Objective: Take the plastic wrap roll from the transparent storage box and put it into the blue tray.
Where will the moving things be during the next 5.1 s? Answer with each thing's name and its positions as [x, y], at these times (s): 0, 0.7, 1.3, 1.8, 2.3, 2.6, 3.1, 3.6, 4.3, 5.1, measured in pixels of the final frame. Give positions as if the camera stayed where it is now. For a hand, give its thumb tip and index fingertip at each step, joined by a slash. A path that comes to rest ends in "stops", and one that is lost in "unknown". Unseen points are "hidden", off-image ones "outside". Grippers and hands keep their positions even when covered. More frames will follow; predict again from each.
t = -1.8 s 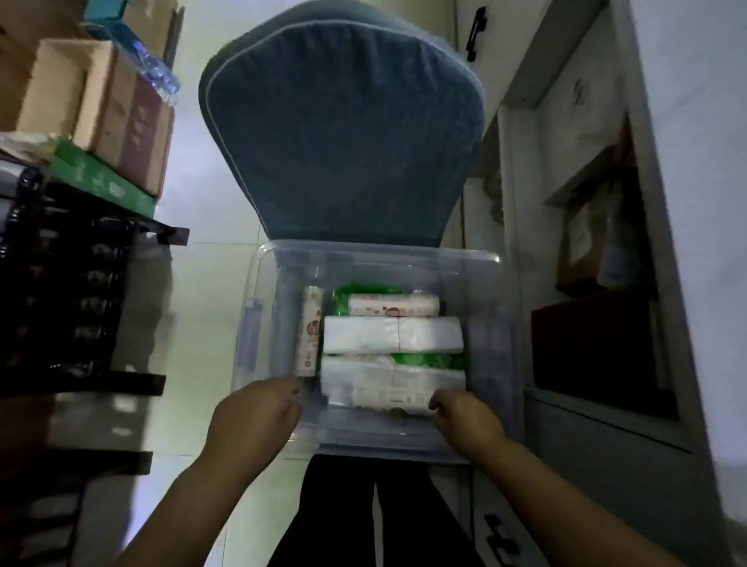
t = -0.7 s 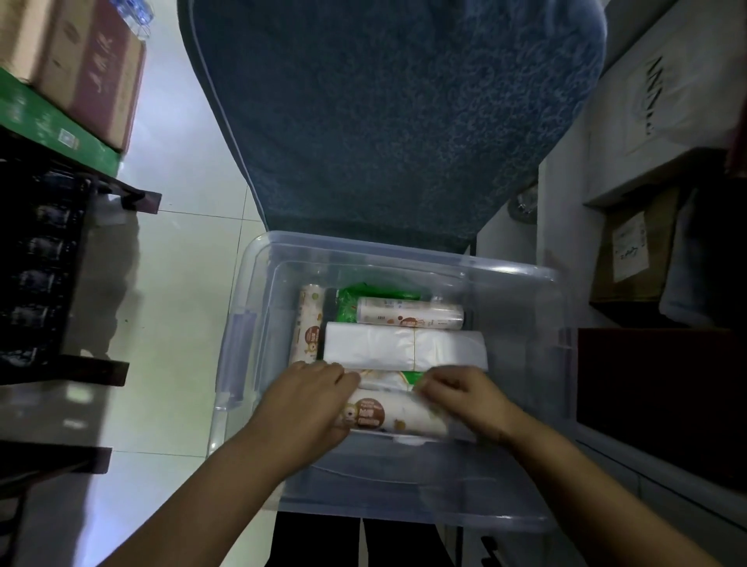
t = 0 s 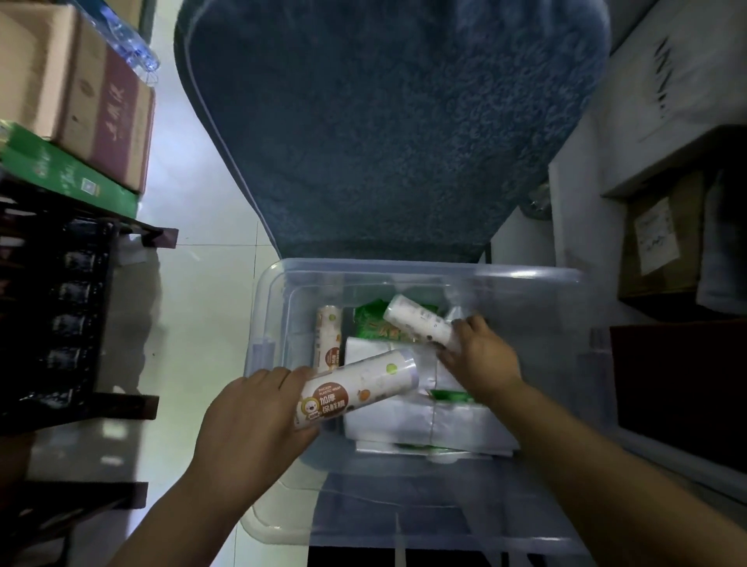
printed plastic wrap roll: [356, 386] outside hidden hidden hidden hidden hidden hidden hidden hidden
left hand: [314, 466]/[302, 401] [743, 516]/outside unknown

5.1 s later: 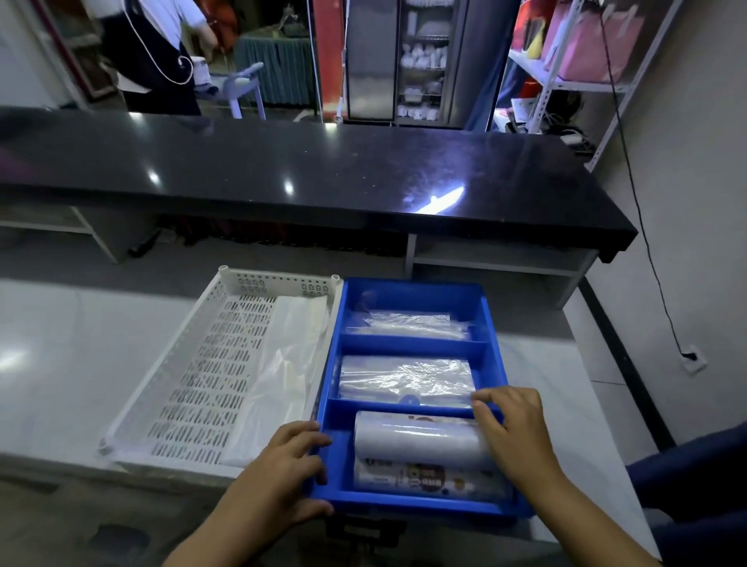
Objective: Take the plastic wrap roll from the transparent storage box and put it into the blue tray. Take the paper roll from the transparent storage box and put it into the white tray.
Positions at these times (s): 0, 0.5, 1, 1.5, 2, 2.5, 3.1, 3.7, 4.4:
banded white bag bundle: hidden hidden hidden outside outside outside outside outside [68, 418]
left hand: [329, 533]/[318, 495] [302, 507]/[294, 483] outside outside outside outside outside outside outside
right hand: [474, 405]/[469, 399] [448, 401]/[443, 393] [157, 506]/[162, 507] outside outside outside outside outside outside/[17, 452]

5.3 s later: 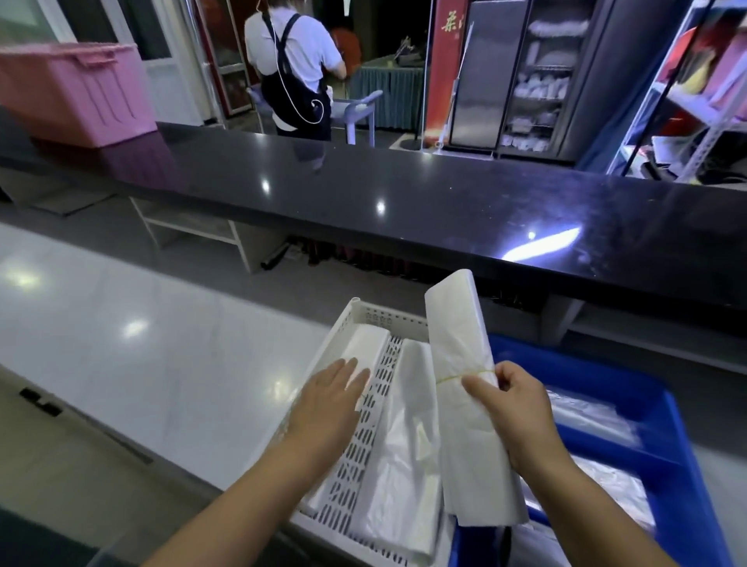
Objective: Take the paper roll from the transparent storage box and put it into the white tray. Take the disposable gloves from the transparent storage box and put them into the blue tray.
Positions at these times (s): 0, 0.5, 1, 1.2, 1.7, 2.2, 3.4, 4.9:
banded white bag bundle: [467, 383] [430, 385] [351, 378] [320, 381] [375, 409] [379, 416] [365, 412] [365, 412]
left hand: [352, 404]/[364, 358] [393, 377]/[406, 364] [341, 380]/[344, 360] [308, 375]/[312, 359] [353, 407]/[363, 380] [368, 414]/[374, 376] [329, 467]/[346, 450] outside
right hand: [461, 377]/[477, 384] [414, 378]/[429, 390] [392, 401]/[362, 401] [389, 429]/[363, 421] [410, 430]/[399, 422] [422, 412]/[388, 391] [388, 355]/[387, 333] outside

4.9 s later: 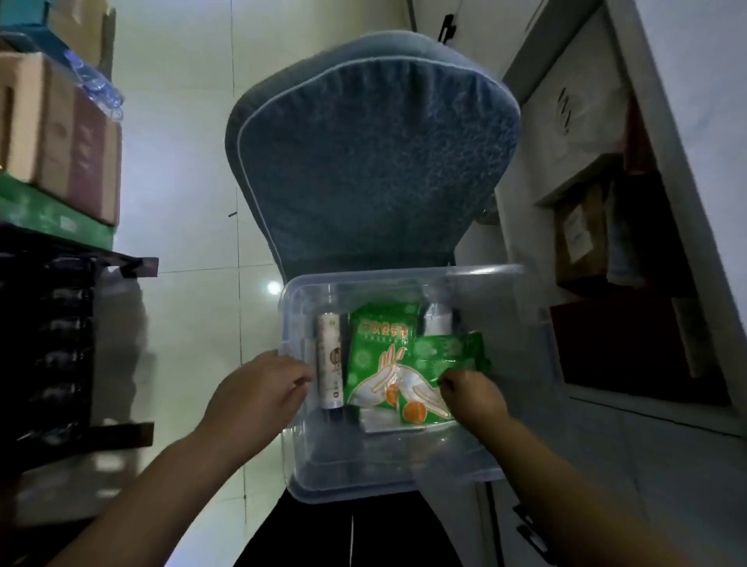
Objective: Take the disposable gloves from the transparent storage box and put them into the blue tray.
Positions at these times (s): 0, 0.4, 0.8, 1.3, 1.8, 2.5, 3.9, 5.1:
green disposable glove pack: [438, 376] [436, 375] [445, 373] [364, 301] [330, 311] [445, 320] hidden hidden
green disposable glove pack: [378, 357] [378, 357] [378, 357] [378, 357] [380, 352] [505, 358] hidden hidden
left hand: [304, 385]/[314, 384] [341, 365]/[348, 360] [405, 388]/[406, 359] [333, 328]/[328, 331] [299, 339]/[300, 340] [417, 343]/[422, 337] unknown
right hand: [446, 382]/[442, 386] [451, 366]/[441, 354] [446, 386]/[443, 377] [443, 346]/[442, 329] [388, 359]/[391, 361] [531, 385]/[534, 373] unknown

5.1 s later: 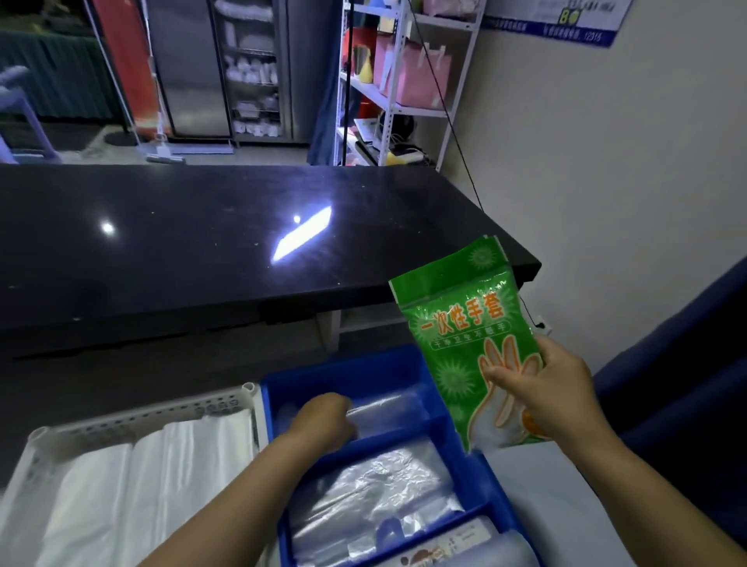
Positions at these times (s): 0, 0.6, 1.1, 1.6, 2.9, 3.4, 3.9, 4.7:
green disposable glove pack: [467, 345] [347, 356] [335, 398] [336, 393] [334, 361] stops
green disposable glove pack: [474, 348] [358, 358] [343, 402] [342, 399] [339, 377] stops
thin clear plastic bundle: [362, 419] [166, 424] [135, 473] [197, 421] [367, 412] [356, 424] [361, 422] [346, 426]
left hand: [350, 428]/[345, 424] [165, 424]/[173, 416] [110, 505]/[110, 519] [184, 445]/[192, 443] [332, 427]/[343, 421] [336, 425]/[336, 388] [326, 422]/[332, 401] [292, 446]/[294, 441]
right hand: [483, 371]/[496, 356] [388, 364]/[392, 342] [358, 395]/[349, 368] [350, 371]/[349, 333] [404, 409]/[387, 384] [384, 409]/[389, 416] [399, 398]/[387, 387] [405, 396]/[395, 395]

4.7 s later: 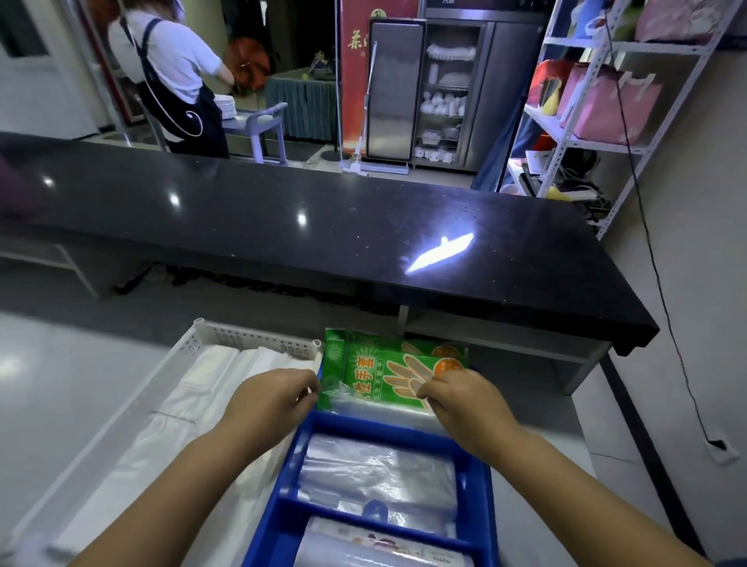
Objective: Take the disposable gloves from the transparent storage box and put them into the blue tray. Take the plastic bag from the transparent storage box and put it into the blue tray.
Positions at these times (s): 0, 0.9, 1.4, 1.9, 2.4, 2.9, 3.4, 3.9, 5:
left hand: [313, 390]/[318, 388] outside unknown
right hand: [424, 398]/[415, 395] outside outside outside outside outside outside outside outside

